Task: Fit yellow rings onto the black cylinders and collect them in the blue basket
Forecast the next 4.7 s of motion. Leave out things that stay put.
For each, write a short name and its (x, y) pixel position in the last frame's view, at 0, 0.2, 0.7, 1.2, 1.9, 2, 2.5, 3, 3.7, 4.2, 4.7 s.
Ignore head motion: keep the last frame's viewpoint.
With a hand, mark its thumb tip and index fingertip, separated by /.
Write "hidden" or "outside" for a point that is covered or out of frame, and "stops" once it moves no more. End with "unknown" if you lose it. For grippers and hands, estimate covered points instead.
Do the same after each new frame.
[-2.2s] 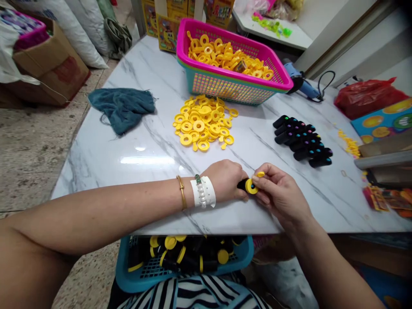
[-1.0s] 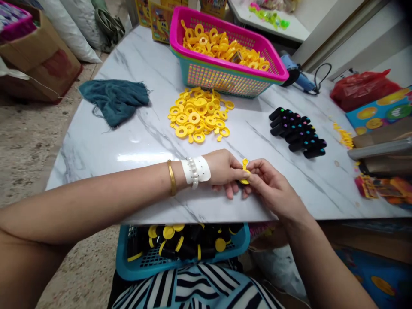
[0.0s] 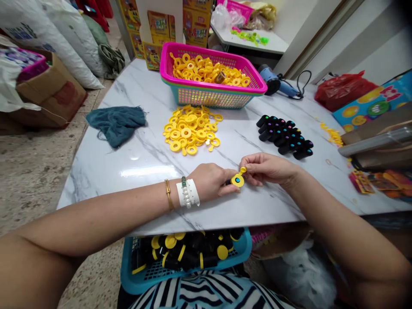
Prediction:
black cylinder: (230, 181) (230, 184) (229, 181) (228, 187) (225, 236) hidden hidden hidden hidden hidden hidden
yellow ring with tab: (238, 180) (237, 182) (237, 181) (232, 189) (225, 243) (225, 243) hidden hidden hidden hidden hidden
yellow ring with tab: (216, 142) (216, 142) (216, 142) (216, 142) (213, 144) (215, 148) (226, 192) (273, 226) (254, 172) stops
black cylinder: hidden hidden hidden hidden hidden hidden hidden (263, 132) (243, 173) (245, 172) (247, 175)
left hand: (239, 190)/(232, 183) (239, 190)/(237, 182) (236, 189)/(236, 183) (235, 196)/(231, 179) (211, 156)/(209, 154) (212, 159)/(210, 159) (226, 157)/(226, 153) (267, 138)/(261, 133) (250, 179)/(248, 174) (251, 180)/(248, 173) (258, 172)/(258, 176)
right hand: (243, 167)/(246, 173) (238, 179)/(240, 175) (238, 181)/(240, 177) (229, 194)/(233, 187) (232, 244)/(233, 244) (241, 243)/(240, 248) (222, 217)/(230, 189) (272, 225)/(267, 228) (253, 164)/(255, 167) stops

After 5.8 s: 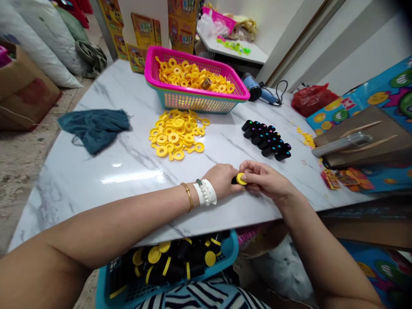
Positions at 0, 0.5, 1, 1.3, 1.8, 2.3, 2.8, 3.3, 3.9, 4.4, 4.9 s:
yellow ring with tab: (241, 179) (237, 206) hidden hidden hidden hidden hidden hidden hidden hidden hidden
black cylinder: (235, 180) (230, 207) hidden hidden hidden hidden hidden hidden hidden hidden hidden
bunch of black cylinders: (268, 144) (268, 144) (268, 144) (268, 144) (268, 144) (270, 141) (272, 143) (268, 149) (230, 156) (231, 155) (233, 160)
left hand: (245, 187)/(240, 182) (237, 215)/(233, 202) (252, 174)/(249, 158) (263, 157)/(252, 130) (268, 161)/(257, 136) (272, 159)/(256, 129) (274, 160)/(260, 134) (271, 164)/(264, 136) (233, 174)/(227, 141) (239, 169)/(223, 136) (200, 149)/(202, 141)
right hand: (243, 176)/(243, 173) (239, 214)/(243, 205) (241, 249)/(244, 233) (326, 143)/(312, 137) (294, 132)/(282, 132) (288, 131)/(278, 131) (285, 132)/(274, 131) (274, 141)/(267, 136) (233, 149)/(230, 141) (239, 153)/(235, 142) (267, 144)/(258, 139)

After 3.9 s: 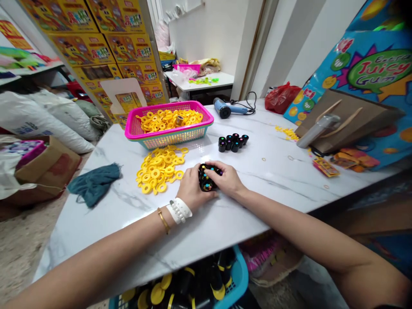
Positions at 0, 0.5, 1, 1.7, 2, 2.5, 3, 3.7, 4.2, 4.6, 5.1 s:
yellow ring with tab: (179, 175) (179, 175) (178, 177) (204, 223) (206, 228) (204, 221) (200, 217) (205, 222) stops
black cylinder: hidden hidden (190, 192) (190, 192) (191, 192) (195, 222) (190, 223) (196, 224) (191, 227) stops
left hand: (216, 193)/(203, 165) (216, 188)/(196, 162) (179, 179)/(180, 171) (196, 228)/(199, 229) (200, 199)/(188, 187) (207, 230)/(205, 222) (205, 224)/(204, 231) (208, 230)/(206, 226) (207, 224)/(206, 231) (209, 232)/(204, 210) (208, 230)/(205, 230)
right hand: (206, 171)/(204, 164) (210, 174)/(209, 164) (229, 159)/(224, 156) (200, 230)/(195, 220) (208, 230)/(205, 231) (204, 215)/(211, 218) (197, 215)/(211, 217) (204, 213)/(212, 218) (200, 214)/(212, 217) (200, 214)/(212, 213) (199, 215)/(208, 217)

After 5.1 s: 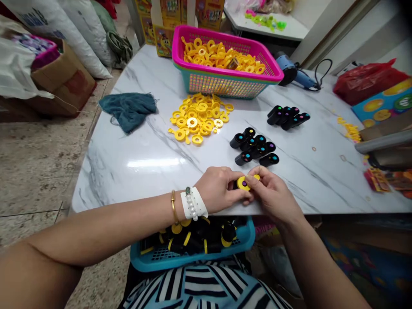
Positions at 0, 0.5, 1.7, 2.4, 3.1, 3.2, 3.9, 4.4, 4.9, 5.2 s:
yellow ring with tab: (244, 183) (244, 185) (224, 240) hidden hidden hidden hidden hidden hidden hidden
black cylinder: (235, 185) (235, 187) (224, 234) hidden hidden hidden hidden hidden hidden hidden
black cylinder: (243, 159) (243, 159) (243, 159) (185, 186) (194, 203) (193, 202) (188, 206) (193, 207) (195, 215) (224, 233)
yellow ring with tab: hidden hidden hidden (189, 144) (200, 197) (199, 203) (196, 201) (199, 200) (201, 209) (235, 230)
left hand: (252, 194)/(245, 193) (247, 195)/(247, 184) (247, 175)/(236, 156) (185, 195)/(187, 184) (202, 209)/(197, 198) (201, 209)/(197, 198) (198, 203)/(204, 214) (204, 210)/(203, 194) (204, 214)/(204, 205) (215, 242)/(220, 219)
right hand: (246, 177)/(249, 182) (252, 178)/(250, 180) (223, 246)/(218, 229) (188, 146)/(195, 140) (197, 190)/(206, 186) (196, 192)/(205, 192) (194, 193)/(206, 192) (209, 181)/(208, 192) (200, 223)/(195, 200) (231, 240)/(234, 224)

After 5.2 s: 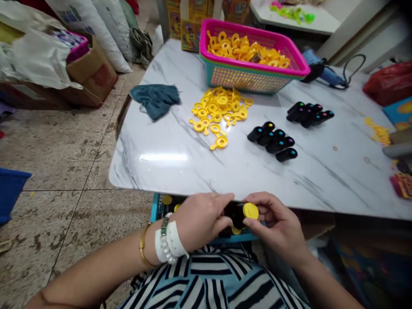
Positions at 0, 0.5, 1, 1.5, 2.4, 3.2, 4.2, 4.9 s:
black cylinder: (255, 134) (255, 134) (255, 134) (248, 172) (244, 174) (245, 178) hidden hidden
yellow ring with tab: (221, 142) (222, 143) (269, 171) (273, 181) (252, 171) (252, 176) hidden hidden
yellow ring with tab: hidden hidden hidden (226, 150) (226, 150) (226, 150) (238, 159) (273, 173)
left hand: (231, 219)/(236, 201) (217, 148)/(212, 145) (255, 158)/(254, 136) (248, 177)/(251, 169) (258, 179)/(254, 175) (258, 185)/(247, 179) (239, 162)/(239, 158) (269, 142)/(265, 133)
right hand: (246, 219)/(250, 206) (251, 206)/(251, 196) (267, 172)/(265, 172) (275, 176)/(276, 178) (256, 166)/(260, 172) (251, 174)/(255, 173) (246, 205)/(249, 196) (278, 172)/(275, 165)

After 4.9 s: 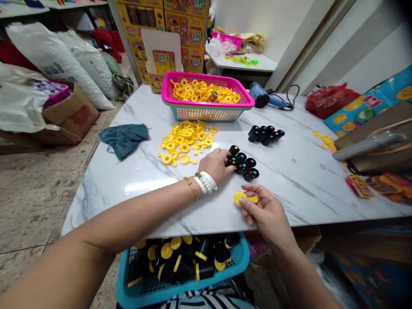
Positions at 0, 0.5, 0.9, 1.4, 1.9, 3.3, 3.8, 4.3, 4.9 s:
yellow ring with tab: (241, 198) (220, 199) (219, 196) (224, 194) (222, 197) (221, 196) (220, 199) stops
black cylinder: (230, 161) (213, 196) (213, 198) (217, 194) (217, 200) (215, 197) (214, 202) (213, 199) (216, 205)
left hand: (235, 167)/(230, 159) (220, 203)/(219, 196) (225, 204)/(219, 197) (222, 204)/(222, 198) (220, 204)/(217, 197) (219, 204)/(219, 203) (224, 195)/(218, 199) (220, 207)/(219, 197) (226, 214)/(222, 204)
right hand: (242, 198)/(242, 190) (221, 193)/(220, 192) (218, 191)/(224, 194) (225, 188)/(232, 194) (219, 188)/(226, 195) (220, 189)/(226, 196) (221, 190)/(226, 198) (232, 190)/(223, 197) (220, 197)/(222, 196)

